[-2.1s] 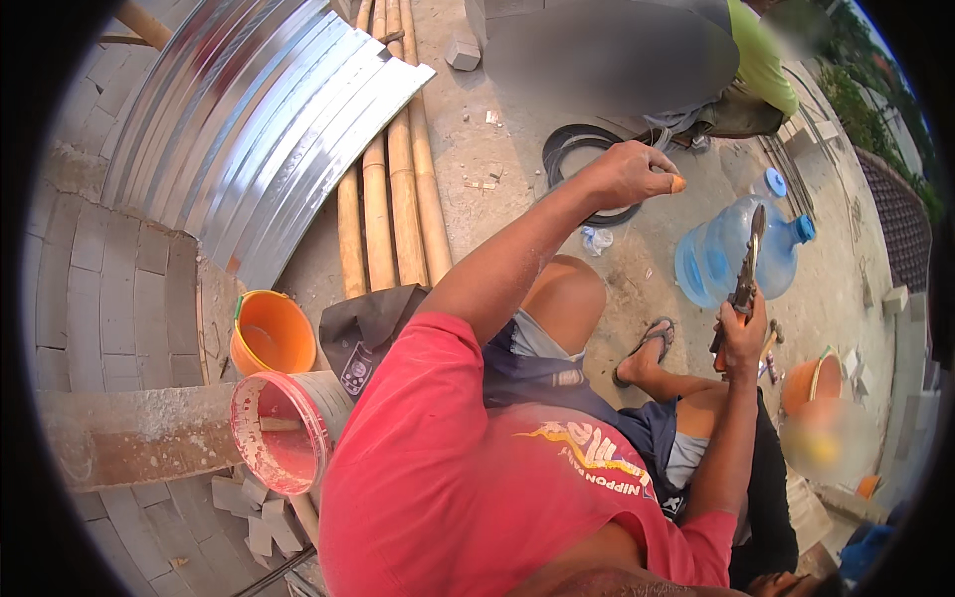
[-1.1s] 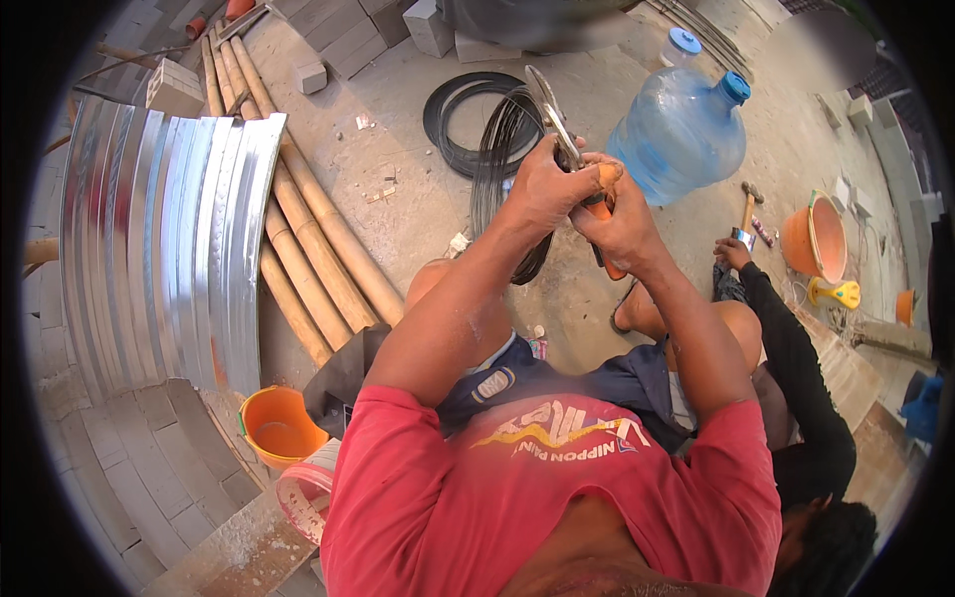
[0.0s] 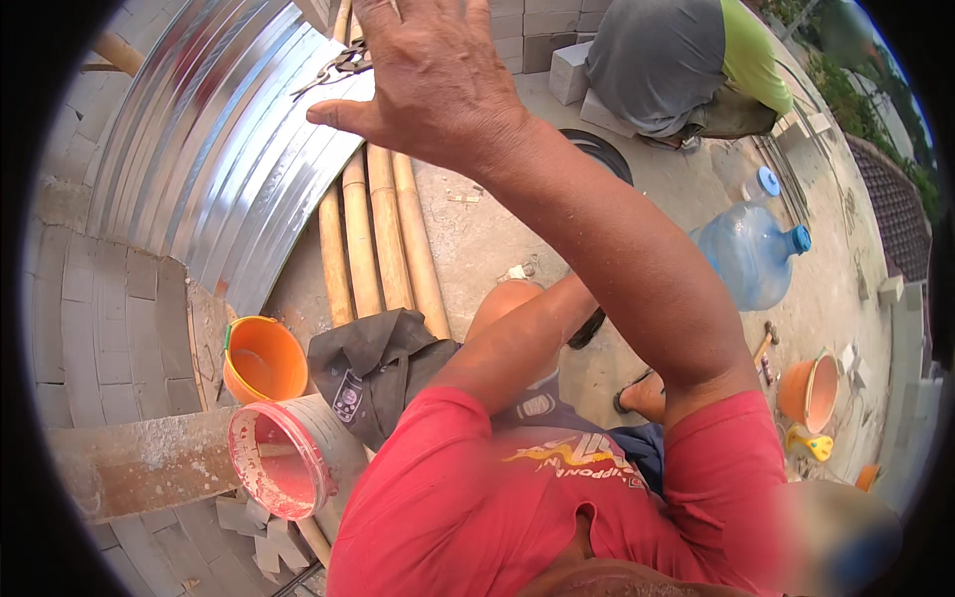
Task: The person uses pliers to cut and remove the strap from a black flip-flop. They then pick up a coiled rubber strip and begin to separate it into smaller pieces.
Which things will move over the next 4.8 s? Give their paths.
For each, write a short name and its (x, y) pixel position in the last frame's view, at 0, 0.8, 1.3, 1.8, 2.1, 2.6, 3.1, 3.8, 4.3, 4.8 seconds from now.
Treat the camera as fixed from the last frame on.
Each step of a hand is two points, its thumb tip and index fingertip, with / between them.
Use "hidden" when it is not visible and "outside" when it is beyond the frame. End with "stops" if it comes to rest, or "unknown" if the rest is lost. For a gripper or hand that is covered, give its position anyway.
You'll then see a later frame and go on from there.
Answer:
orange-handled cutting pliers: (345, 64) (381, 122) stops
coil of black wire: (588, 325) (663, 296) (700, 287) (692, 292) (689, 297) (703, 286) (669, 318) (679, 302) (667, 324) (666, 331)
left hand: (663, 236)/(665, 233) (690, 261)/(661, 259) (669, 215)/(671, 210) (678, 224)/(670, 234) (681, 250)/(677, 259) (696, 268)/(688, 273) (690, 311)/(673, 314) (678, 277)/(668, 288) (660, 307)/(650, 304) (667, 307)/(653, 301)
right hand: (393, 114)/(428, 6) (697, 287)/(701, 289) (734, 288)/(730, 297) (734, 280)/(735, 300) (733, 281)/(735, 279) (688, 290)/(707, 268) (696, 293)/(696, 300) (663, 302)/(692, 264) (671, 304)/(671, 298) (682, 297)/(674, 304)

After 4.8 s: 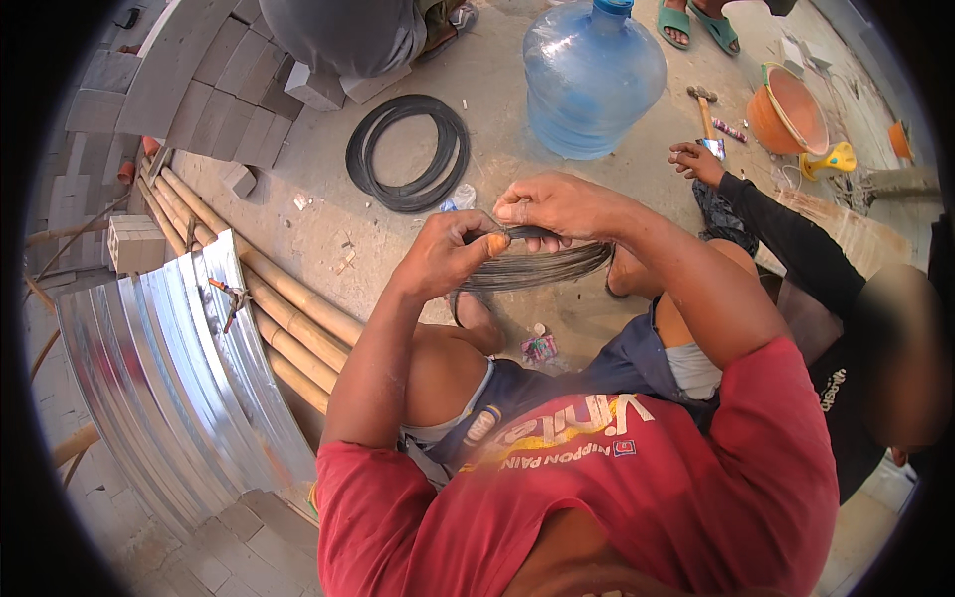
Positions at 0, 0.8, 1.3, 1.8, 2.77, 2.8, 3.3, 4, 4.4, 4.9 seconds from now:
coil of black wire: (530, 258) (452, 130) (543, 141) (472, 183) (398, 201) (402, 205) (412, 196) (427, 192) (438, 191) (462, 183)
left hand: (504, 240)/(491, 242) (280, 199)/(317, 190) (553, 193)/(551, 183) (467, 162)/(484, 159) (349, 191)/(365, 172) (348, 192)/(366, 173) (390, 170)/(408, 159) (421, 162)/(424, 142) stops
right hand: (505, 218)/(515, 222) (572, 101)/(585, 114) (514, 80)/(517, 104) (479, 112)/(483, 139) (508, 128)/(510, 94) (507, 124)/(499, 96) (503, 172)/(475, 114) (477, 185)/(473, 178) (465, 203)/(474, 202) (473, 222)/(481, 208)

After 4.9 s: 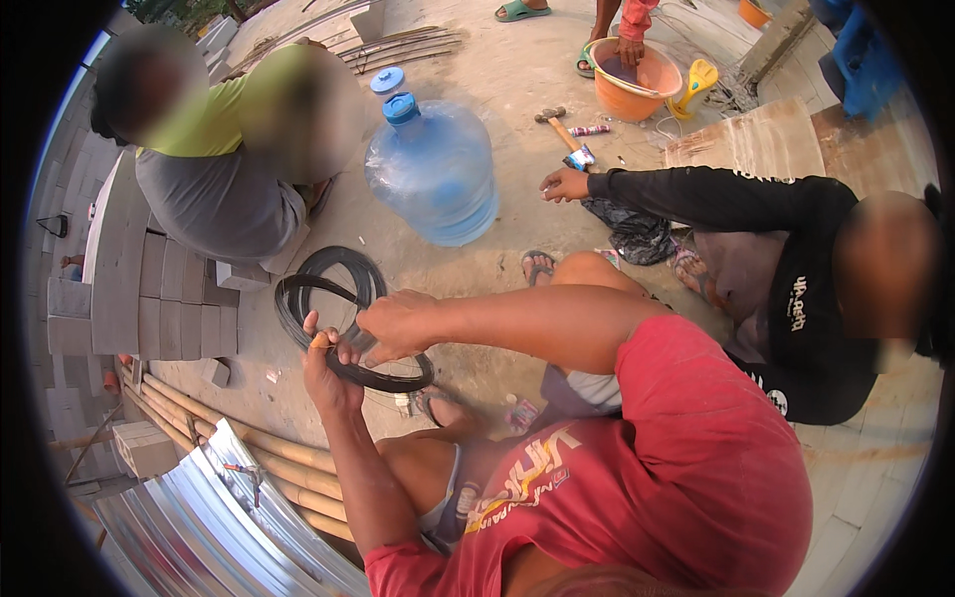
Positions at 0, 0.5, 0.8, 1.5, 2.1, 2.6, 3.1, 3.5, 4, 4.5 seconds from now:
coil of black wire: (354, 333) (374, 328) (384, 324) (402, 333) (351, 349) (361, 313) (419, 357) (383, 366) (407, 357) (425, 332)
left hand: (320, 336)/(315, 316) (332, 316)/(344, 305) (337, 321)/(359, 323) (379, 321)/(381, 320) (291, 330)/(302, 327) (281, 338)/(298, 330) (324, 353)/(322, 346) (373, 400)/(362, 397) (372, 368)/(370, 373) (354, 356)/(366, 365)
right hand: (374, 358)/(378, 343) (341, 337)/(341, 336) (342, 322)/(351, 330) (350, 326)/(372, 314) (367, 376)/(385, 373) (356, 374)/(369, 355) (390, 369)/(399, 350) (405, 370)/(398, 359) (409, 371)/(378, 348) (397, 357)/(386, 344)

